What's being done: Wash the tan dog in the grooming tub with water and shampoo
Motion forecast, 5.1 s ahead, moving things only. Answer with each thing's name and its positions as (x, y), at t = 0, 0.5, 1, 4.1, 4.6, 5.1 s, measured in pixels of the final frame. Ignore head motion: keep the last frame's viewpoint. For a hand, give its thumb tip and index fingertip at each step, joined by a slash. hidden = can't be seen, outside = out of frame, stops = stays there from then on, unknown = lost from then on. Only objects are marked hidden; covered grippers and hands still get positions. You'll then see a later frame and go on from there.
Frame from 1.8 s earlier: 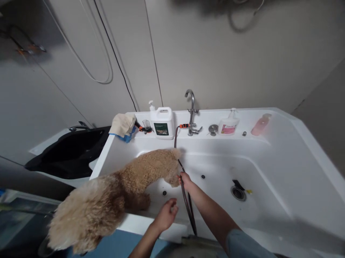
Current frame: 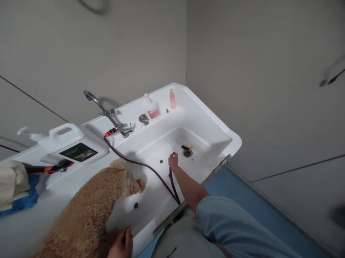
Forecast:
dark water hose: hidden hidden (165, 186) (139, 194) (142, 191) (138, 191)
tan curly-haired dog: (86, 211) (86, 211) (86, 211) hidden (75, 217) hidden
left hand: (128, 230)/(131, 230) (128, 230)/(131, 229) (126, 220)/(129, 217) unknown

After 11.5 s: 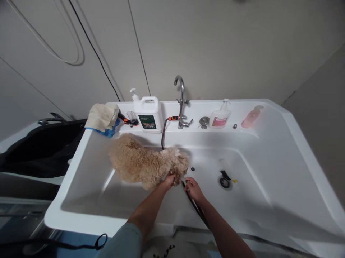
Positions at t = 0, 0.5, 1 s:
dark water hose: (193, 204) (196, 220) (181, 219)
tan curly-haired dog: (148, 163) (149, 164) (155, 167)
left hand: (180, 174)/(178, 176) (173, 182)/(170, 182) (167, 184)/(166, 168)
right hand: (184, 181)/(183, 181) (176, 188)/(174, 186) (168, 184)/(167, 182)

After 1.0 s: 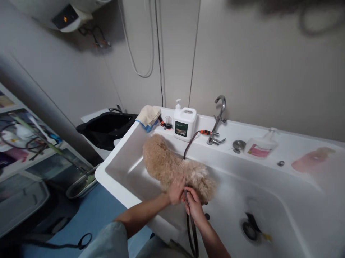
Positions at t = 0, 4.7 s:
dark water hose: (190, 231) (176, 213)
tan curly-haired dog: (175, 171) (182, 168)
left hand: (182, 191)/(185, 176) (175, 167)/(174, 173)
right hand: (185, 190)/(184, 189) (178, 179)/(181, 178)

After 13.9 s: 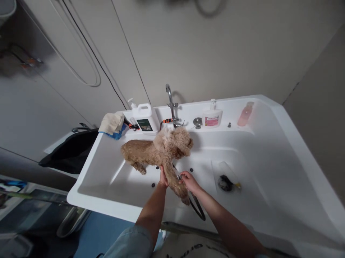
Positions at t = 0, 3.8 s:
left hand: (160, 164)/(173, 167) (187, 167)/(185, 170)
right hand: (181, 176)/(179, 176) (191, 173)/(189, 172)

